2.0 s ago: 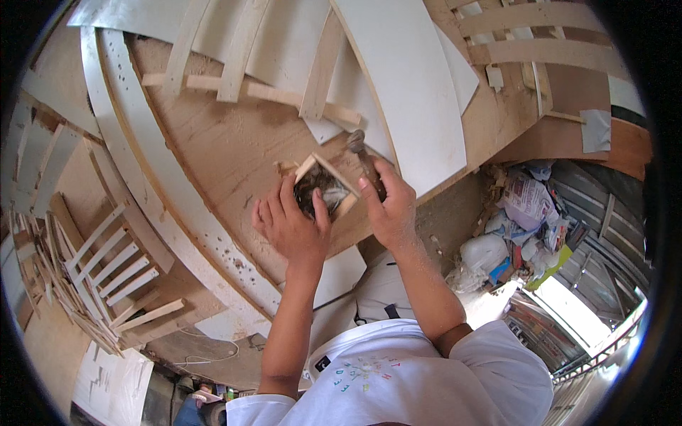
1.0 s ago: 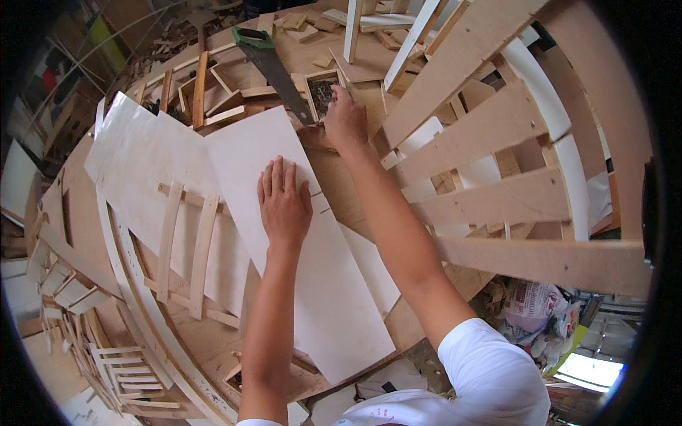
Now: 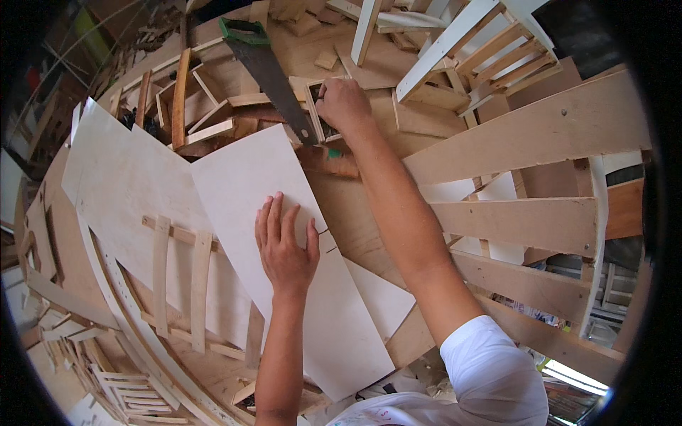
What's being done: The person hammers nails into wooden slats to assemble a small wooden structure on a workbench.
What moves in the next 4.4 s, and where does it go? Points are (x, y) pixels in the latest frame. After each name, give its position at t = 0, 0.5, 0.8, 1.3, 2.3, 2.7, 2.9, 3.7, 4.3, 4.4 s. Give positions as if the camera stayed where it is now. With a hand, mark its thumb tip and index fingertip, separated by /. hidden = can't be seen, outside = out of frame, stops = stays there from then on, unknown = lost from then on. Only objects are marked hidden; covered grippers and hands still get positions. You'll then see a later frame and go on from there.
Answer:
small bunch of nails: hidden hidden (341, 90) (349, 87) (284, 404) (275, 390) hidden hidden hidden hidden
right hand: (324, 102)/(326, 95) (324, 98)/(328, 94) (332, 89)/(340, 86) (343, 87)/(344, 90) (284, 407)/(282, 398) (274, 392)/(276, 382) (277, 391)/(278, 383) (285, 401)/(284, 397) (274, 372)/(275, 368) (273, 373)/(274, 369)

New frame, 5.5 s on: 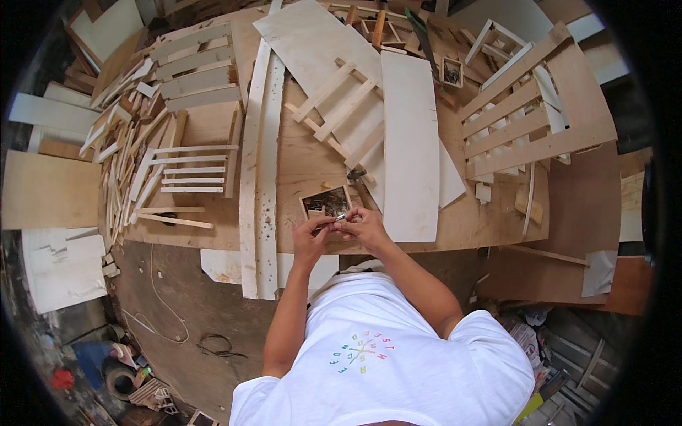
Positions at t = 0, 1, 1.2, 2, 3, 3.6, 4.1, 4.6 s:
claw hammer: (360, 184) (366, 193) (289, 242) (167, 245) (191, 178) (181, 177) (174, 174) (166, 166)
small metal nail: (339, 218) (266, 268) (234, 289) (170, 258) hidden hidden hidden hidden
left hand: (329, 226)/(332, 219) (264, 271)/(263, 264) (233, 291)/(231, 284) (172, 262)/(170, 252) (174, 154)/(175, 148) stops
right hand: (338, 221)/(343, 218) (359, 204)/(370, 205) (277, 260)/(287, 252) (171, 258)/(177, 252) (193, 189)/(196, 194) (182, 188)/(185, 192) (175, 186)/(179, 190) (165, 179)/(174, 179)

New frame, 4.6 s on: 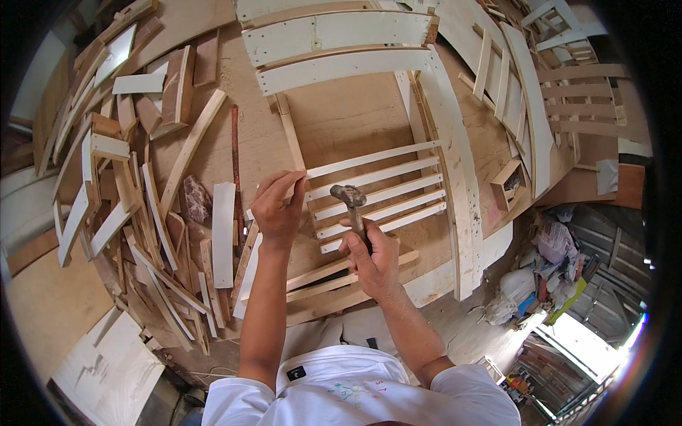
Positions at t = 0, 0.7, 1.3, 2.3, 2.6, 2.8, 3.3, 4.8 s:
claw hammer: (354, 212) (346, 197) (348, 205) (329, 190) (336, 187) (345, 190) (355, 190) (370, 170)
right hand: (347, 233)/(344, 223) (344, 218)/(345, 205) (347, 227)/(345, 217) (332, 212)/(334, 176) (337, 212)/(341, 176) (337, 214)/(342, 176) (352, 218)/(356, 197) (346, 205)/(355, 208)

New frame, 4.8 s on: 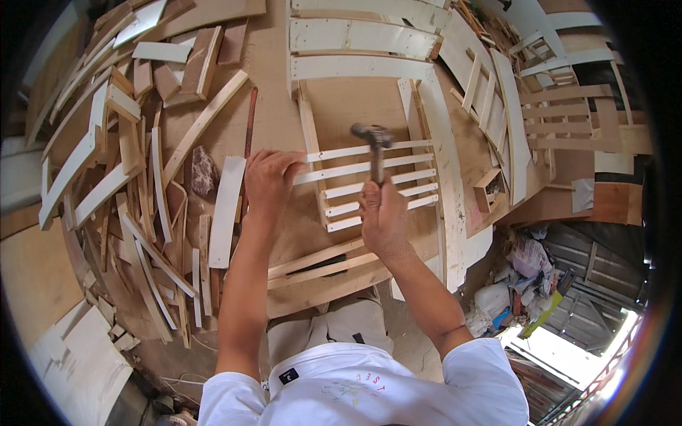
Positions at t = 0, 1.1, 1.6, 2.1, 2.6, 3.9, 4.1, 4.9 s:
claw hammer: (376, 157) (353, 157) (371, 168) (360, 158) (347, 160) (338, 164) (332, 169) (344, 164)
right hand: (354, 186)/(359, 192) (346, 181)/(355, 186) (350, 187)/(359, 190) (353, 184)/(362, 185) (341, 186)/(353, 188) (339, 186)/(352, 190) (333, 186)/(349, 190) (339, 183)/(349, 191)

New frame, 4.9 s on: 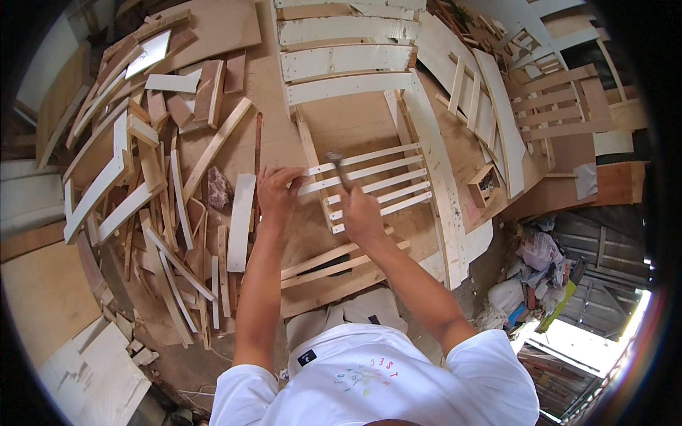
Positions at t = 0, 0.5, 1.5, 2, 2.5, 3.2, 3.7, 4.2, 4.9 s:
claw hammer: (341, 174) (354, 207) (464, 268) (494, 249) (498, 188) (488, 173) (490, 175) (494, 174) (473, 239)
small metal nail: hidden hidden hidden hidden hidden hidden (482, 183) (483, 180) (471, 256)
left hand: (303, 179)/(304, 171) (303, 173)/(297, 168) (433, 284)/(432, 279) (471, 245)/(468, 241) (482, 194)/(483, 190) (479, 188)/(479, 184) (481, 186)/(481, 182) (483, 183)/(483, 179) (473, 257)/(468, 256)
right hand: (338, 190)/(348, 197) (350, 224)/(356, 234) (462, 282)/(458, 284) (492, 259)/(487, 263) (499, 197)/(497, 201) (492, 182)/(490, 186) (493, 184)/(491, 188) (497, 184)/(493, 186) (478, 255)/(474, 248)

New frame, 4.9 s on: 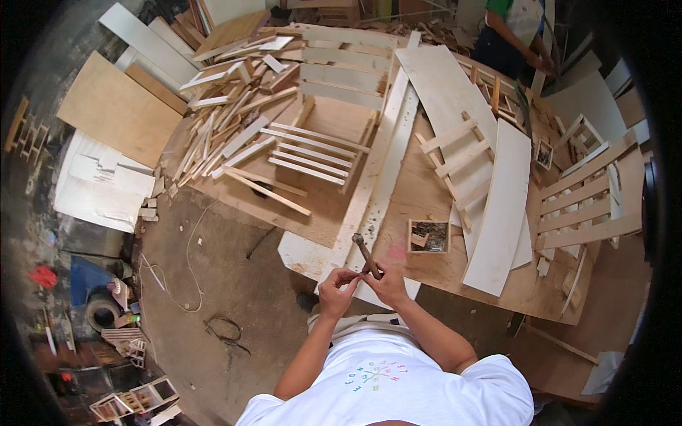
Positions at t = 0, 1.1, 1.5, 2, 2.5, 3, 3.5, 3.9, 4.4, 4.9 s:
claw hammer: (367, 256) (290, 201) (277, 183) (257, 182) (271, 165) (265, 145) (277, 148) (282, 152) (277, 151) (295, 159)
long wooden strip with a white face: (267, 192) (259, 189) (248, 161) (219, 147) (207, 144) (191, 138) (196, 136) (199, 138) (204, 138) (214, 136)
left hand: (358, 278)/(354, 272) (248, 227)/(252, 228) (230, 161)/(232, 167) (212, 130)/(216, 126) (192, 141)/(195, 130) (175, 142)/(173, 136) (180, 141)/(178, 136) (182, 140)/(181, 135) (185, 140)/(184, 133) (193, 135)/(195, 126)
right hand: (361, 275)/(365, 270) (296, 210)/(298, 203) (265, 197)/(270, 192) (236, 198)/(253, 192) (252, 171)/(265, 169) (251, 152)/(263, 145) (262, 153)/(278, 146) (266, 156)/(284, 150) (261, 151)/(279, 149) (273, 162)/(293, 160)

